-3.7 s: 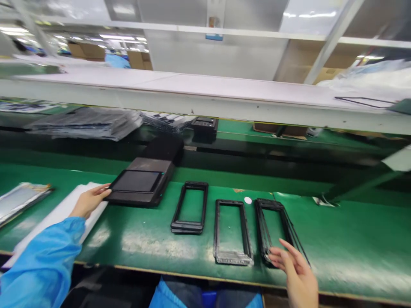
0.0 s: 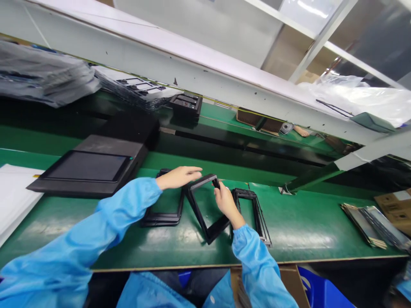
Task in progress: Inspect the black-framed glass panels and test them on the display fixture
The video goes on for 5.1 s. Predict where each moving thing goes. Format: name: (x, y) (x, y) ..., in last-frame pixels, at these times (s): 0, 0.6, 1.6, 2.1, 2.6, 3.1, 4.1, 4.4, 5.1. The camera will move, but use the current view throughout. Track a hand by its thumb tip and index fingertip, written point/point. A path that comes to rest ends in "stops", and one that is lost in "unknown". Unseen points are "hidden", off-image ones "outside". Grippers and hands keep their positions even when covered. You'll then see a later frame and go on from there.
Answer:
stack of black plastic frames: (209, 208) (194, 217) (195, 199) stops
stack of black plastic frames: (164, 201) (164, 199) (151, 198) stops
stack of black plastic frames: (250, 216) (250, 216) (250, 216) (248, 217) (248, 223) (263, 250) (259, 227) (250, 232) (248, 272)
left hand: (199, 178)/(200, 172) (150, 222)/(162, 218) (164, 176)/(170, 171) (220, 206)/(231, 199) (250, 258)/(260, 243) (270, 277)/(288, 266) (262, 222)/(256, 214) (254, 210)/(250, 211) (257, 244)/(260, 242)
right hand: (211, 189)/(212, 186) (181, 201)/(181, 205) (222, 234)/(209, 227) (270, 232)/(266, 225) (285, 255)/(278, 242) (268, 244)/(264, 237) (271, 224)/(270, 215) (268, 216)/(265, 208) (258, 236)/(242, 221)

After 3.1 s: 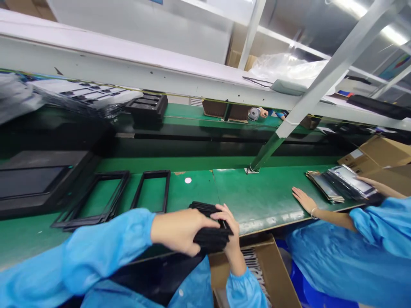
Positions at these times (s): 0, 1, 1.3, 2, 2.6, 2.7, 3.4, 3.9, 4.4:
stack of black plastic frames: (209, 228) (211, 208) (205, 215) (200, 253) (205, 207) (204, 200) (195, 196) stops
left hand: (196, 248)/(218, 234) (205, 201)/(203, 196) (201, 193)/(202, 195) (206, 224)/(210, 221) (101, 220)/(110, 200) (92, 231)/(104, 210) (105, 226)/(116, 211) (139, 232)/(145, 208) (181, 214)/(176, 197)
right hand: (215, 221)/(213, 215) (216, 201)/(220, 194) (214, 194)/(218, 189) (207, 216)/(190, 205) (209, 201)/(208, 203) (206, 199)/(209, 199) (199, 196)/(204, 193) (202, 196)/(206, 193) (201, 203)/(205, 193)

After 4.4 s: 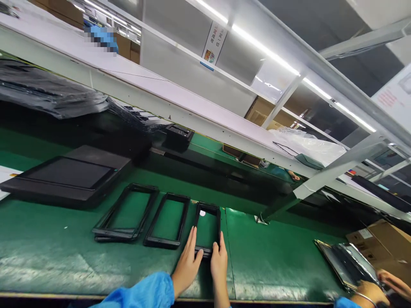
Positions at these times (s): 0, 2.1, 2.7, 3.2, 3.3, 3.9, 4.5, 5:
stack of black plastic frames: (207, 229) (204, 220) stops
white foam wrapping: hidden hidden (264, 284) (265, 259) (266, 259) (264, 258) (267, 253) (272, 243)

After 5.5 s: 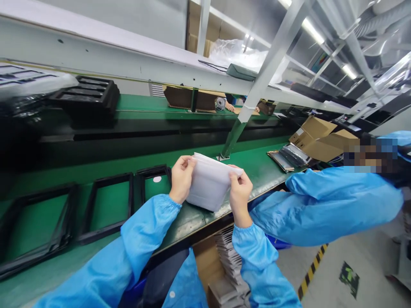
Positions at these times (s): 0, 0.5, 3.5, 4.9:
white foam wrapping: (210, 181) (219, 181) hidden hidden
stack of black plastic frames: hidden (203, 206) (201, 199) (202, 196)
left hand: (197, 159)/(194, 158) (211, 170)/(208, 166) (74, 236)/(90, 212) (186, 163)/(187, 164)
right hand: (231, 172)/(229, 169) (233, 182)/(236, 169) (204, 191)/(207, 191) (217, 177)/(215, 180)

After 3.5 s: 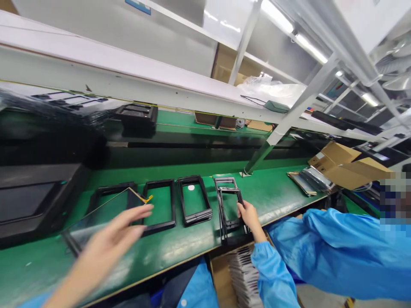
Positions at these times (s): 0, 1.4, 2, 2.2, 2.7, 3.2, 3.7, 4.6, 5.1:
stack of black plastic frames: (231, 210) (234, 207) (239, 205) (233, 206) (242, 199) (244, 204) (263, 217) (189, 204) (159, 203)
glass touch panel with orange cable: (106, 221) (106, 221) (106, 221) (106, 221) (106, 221) (106, 221) (106, 221) (113, 221) (36, 261)
left hand: (166, 220)/(167, 205) (221, 175)/(220, 175) (225, 175)/(225, 177) (227, 175)/(226, 176) (243, 179)/(245, 172) (246, 197)/(242, 187) (255, 204)/(257, 203) (106, 206)/(117, 193) (6, 247)/(30, 217)
right hand: (234, 203)/(236, 203) (250, 191)/(246, 193) (233, 184)/(232, 185) (225, 188)/(225, 185) (248, 194)/(248, 196) (250, 203)/(251, 202) (269, 213)/(286, 194) (198, 201)/(198, 199) (165, 203)/(172, 199)

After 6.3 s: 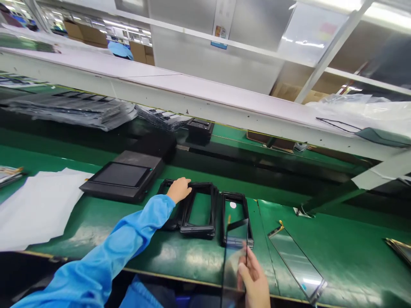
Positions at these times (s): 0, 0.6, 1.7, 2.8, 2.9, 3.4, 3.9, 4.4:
glass touch panel with orange cable: (235, 265) (263, 280) (275, 292) (276, 297) (269, 290) (244, 272) stops
single thin black frame: (171, 204) (219, 252) (231, 260) (235, 258) (236, 257) (242, 265) (243, 267) (244, 268)
left hand: (195, 185)/(193, 181) (211, 213)/(216, 202) (224, 243)/(234, 233) (225, 245)/(238, 236) (227, 245)/(236, 233) (228, 236)/(227, 220) stops
right hand: (240, 262)/(243, 246) (277, 261)/(275, 236) (286, 271)/(277, 242) (284, 274)/(275, 245) (281, 274)/(275, 244) (259, 274)/(267, 248) (255, 276)/(265, 249) (254, 275)/(264, 250)

